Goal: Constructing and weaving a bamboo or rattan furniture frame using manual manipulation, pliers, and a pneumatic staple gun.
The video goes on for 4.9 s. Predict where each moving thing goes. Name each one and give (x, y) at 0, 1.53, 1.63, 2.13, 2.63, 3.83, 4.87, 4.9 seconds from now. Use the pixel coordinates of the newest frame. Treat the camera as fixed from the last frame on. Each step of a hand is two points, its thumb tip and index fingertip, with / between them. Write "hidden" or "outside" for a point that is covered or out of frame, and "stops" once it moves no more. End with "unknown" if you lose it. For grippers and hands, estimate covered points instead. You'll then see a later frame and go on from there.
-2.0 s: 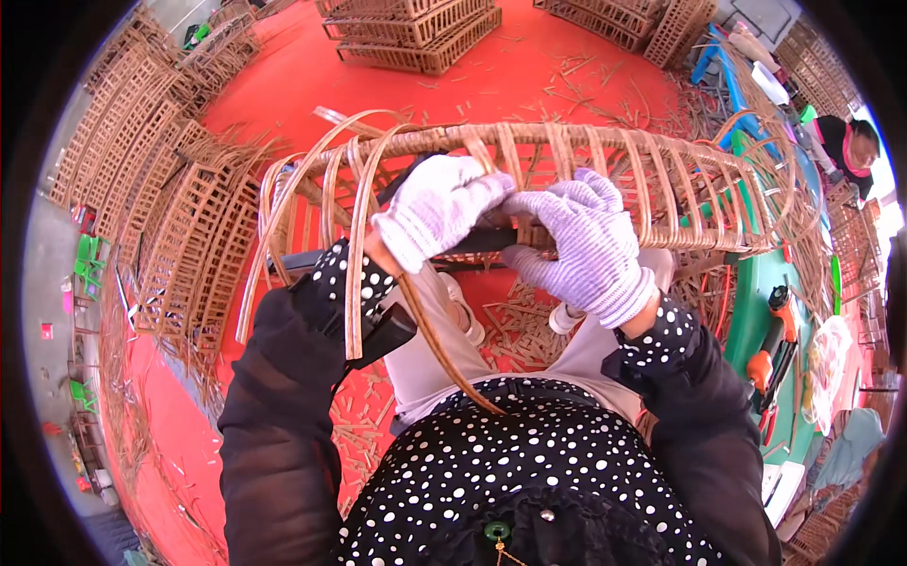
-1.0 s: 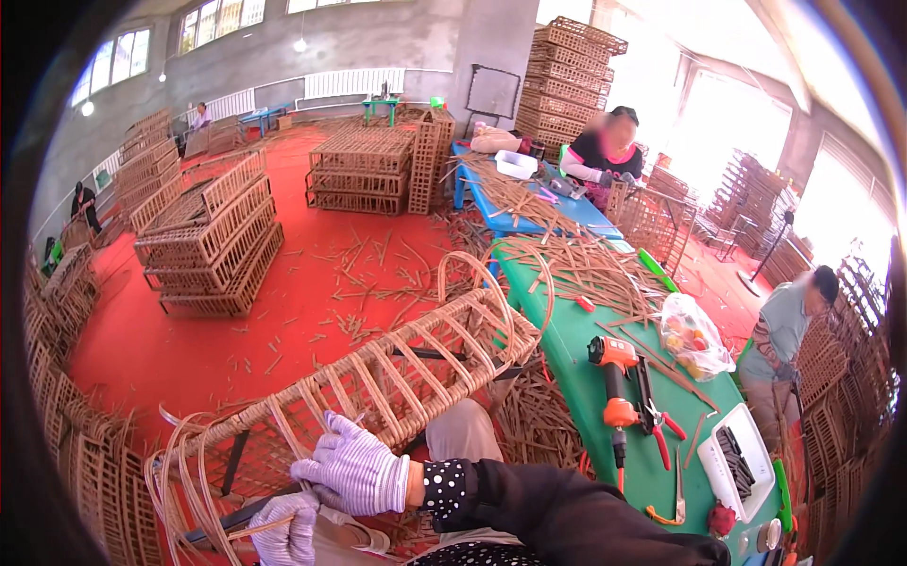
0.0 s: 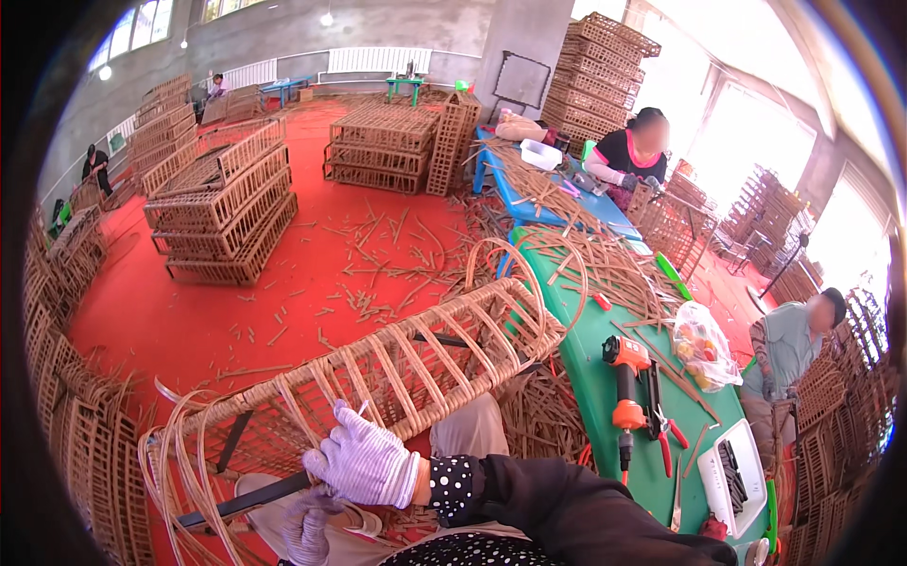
woven rattan furniture frame: (361, 396) (338, 401) (314, 420) (284, 443) (287, 430) (295, 439) (303, 429) (303, 429)
left hand: (312, 510)/(321, 497) (272, 453)/(278, 442) (287, 455)/(294, 449) (327, 516)/(319, 504) (306, 515)/(295, 501) (316, 487)/(302, 464) (325, 477)/(295, 461) (326, 477)/(296, 460)
right hand: (326, 471)/(324, 457) (327, 467)/(335, 457) (328, 467)/(328, 447) (335, 479)/(313, 452) (327, 475)/(337, 445) (340, 477)/(314, 438) (339, 471)/(317, 440) (342, 469)/(321, 438)

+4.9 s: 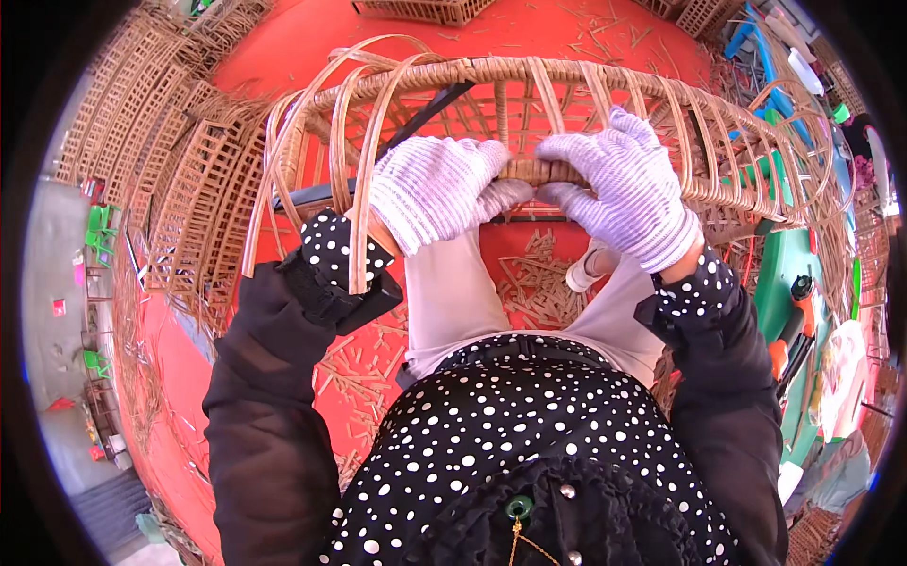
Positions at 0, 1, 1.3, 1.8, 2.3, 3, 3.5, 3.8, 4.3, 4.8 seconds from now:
woven rattan furniture frame: (524, 127) (643, 135) (638, 139) (573, 146) (525, 132) (476, 142) (468, 130) (547, 134) (645, 147) (613, 144)
orange pneumatic staple gun: (794, 328) (794, 328) (794, 328) (797, 336) (776, 240) (498, 169) (439, 199) (802, 311) stops
red-handled snips: hidden hidden (763, 442) (756, 437) (737, 422) hidden hidden hidden hidden hidden
left hand: (521, 195)/(489, 163) (521, 178)/(490, 160) (507, 170)/(480, 151) (545, 223)/(507, 197) (571, 210)/(526, 190) (573, 213)/(537, 198) (553, 239)/(531, 195) (553, 233)/(529, 173) (519, 142)/(490, 183) (466, 176)/(518, 139)
right hand: (548, 194)/(544, 147) (796, 344)/(811, 348) (762, 426)/(786, 432) (786, 334)/(798, 323) (833, 344)/(825, 288) (733, 287)/(732, 244) (723, 300)/(727, 250) (820, 353)/(812, 343) (809, 331)/(807, 328) (768, 428)/(772, 432)

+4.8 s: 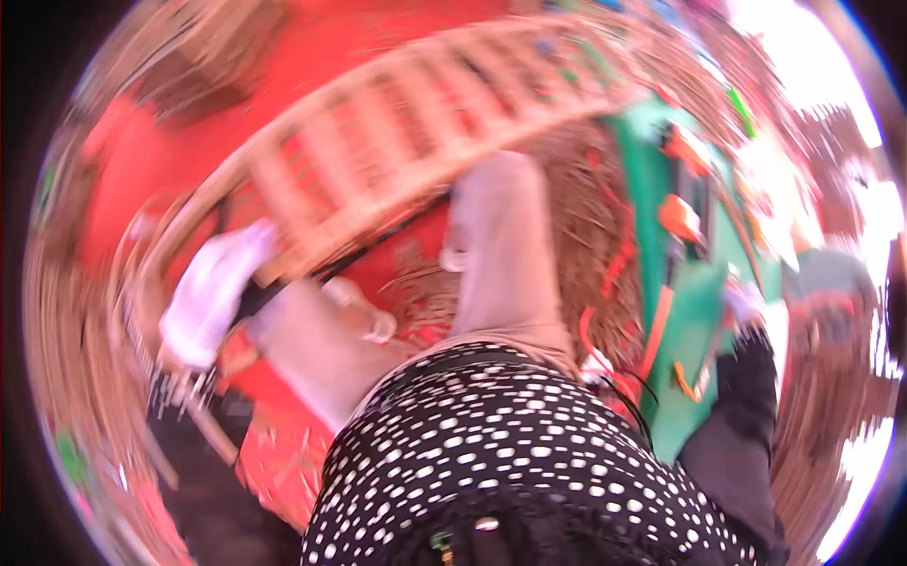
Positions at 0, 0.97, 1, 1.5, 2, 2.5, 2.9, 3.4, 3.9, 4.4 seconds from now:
woven rattan furniture frame: (361, 163) (256, 214) (254, 211) (271, 201) (313, 185) (310, 198) (295, 188) (272, 164) (291, 134) (295, 151)
red-handled snips: hidden (342, 239) (341, 236) (350, 230) (722, 253) (719, 262) (717, 270) stops
left hand: (256, 286)/(265, 233) (294, 208)/(299, 261) (295, 208)/(300, 261) (283, 209)/(291, 244) (205, 156)/(208, 141) (219, 186)/(214, 171) (216, 176)/(207, 163) (189, 236)/(196, 271) (171, 162)/(173, 203) (270, 264)/(263, 261)
right hand: (725, 292)/(732, 292) (409, 227)/(319, 173) (407, 229)/(317, 174) (401, 222)/(358, 177) (711, 229)/(734, 198) (683, 173)/(689, 160) (628, 175)/(601, 165) (455, 26)/(442, 43) (364, 31)/(355, 53) (445, 48)/(436, 53)

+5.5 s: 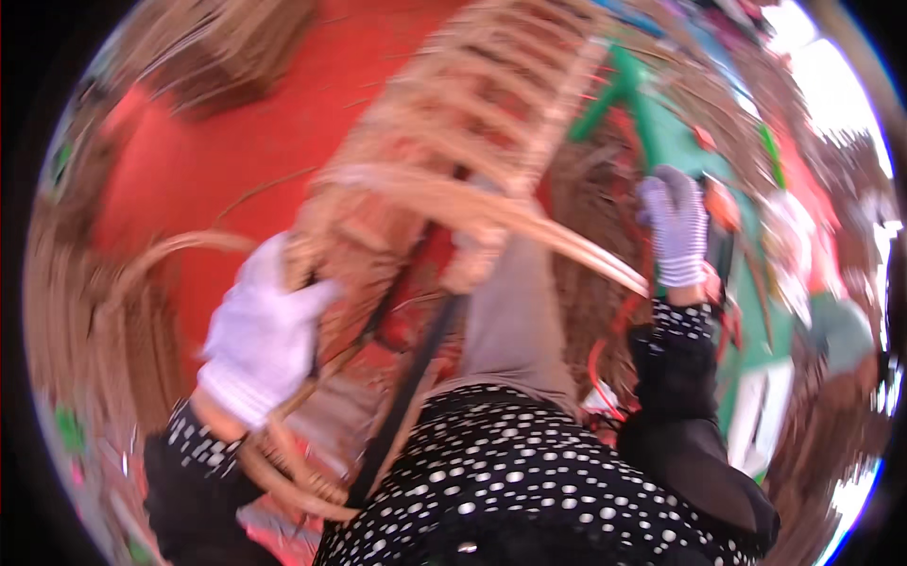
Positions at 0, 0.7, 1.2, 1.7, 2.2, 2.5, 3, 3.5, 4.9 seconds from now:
woven rattan furniture frame: (418, 212) (437, 204) (414, 220) (464, 122) (357, 118) (479, 150) (487, 178) (474, 185) (334, 166)
red-handled snips: (730, 328) (763, 318) (461, 181) (501, 246) (358, 133) (489, 194) (615, 254) (590, 230) (746, 328)
left hand: (311, 304)/(335, 272) (349, 245)/(355, 209) (369, 253)/(343, 180) (309, 240)/(299, 149) (265, 222)/(244, 180) (389, 230)/(391, 174) (538, 229)/(501, 163) (549, 234)/(512, 167) (266, 264)/(250, 200)
right hand: (653, 183)/(656, 173) (752, 312)/(764, 299) (510, 210)/(497, 111) (458, 277)/(488, 248) (345, 181)/(403, 133) (503, 279)/(547, 188) (582, 313)/(636, 249) (578, 279)/(623, 221) (394, 39)/(389, 50)

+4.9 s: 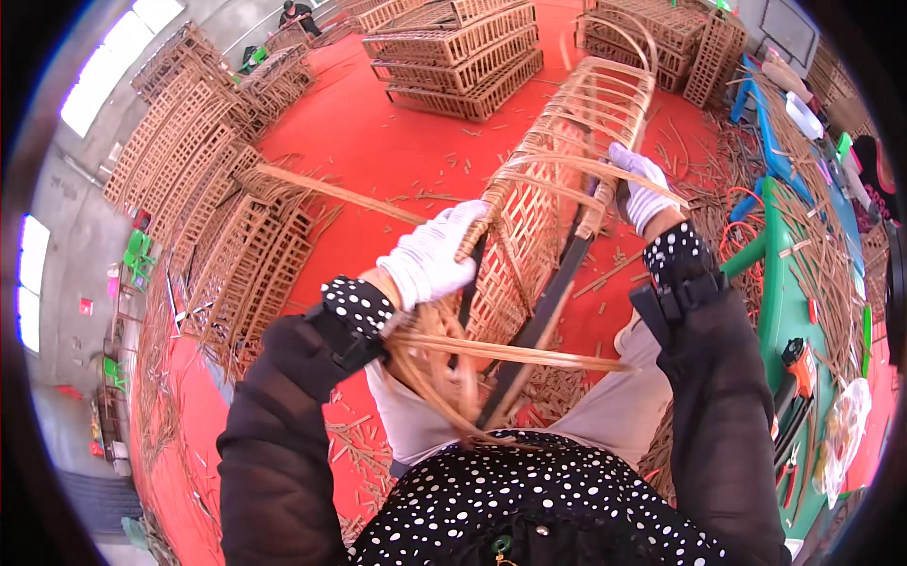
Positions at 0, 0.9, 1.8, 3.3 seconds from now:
woven rattan furniture frame: (546, 219) (584, 252) (553, 263) (545, 269)
left hand: (469, 258)/(479, 208) (545, 181)/(555, 158) (512, 277)/(533, 262) (501, 250)/(487, 264)
right hand: (613, 145)/(607, 151) (652, 267)/(627, 270) (533, 316)/(511, 339) (512, 361)/(498, 361)

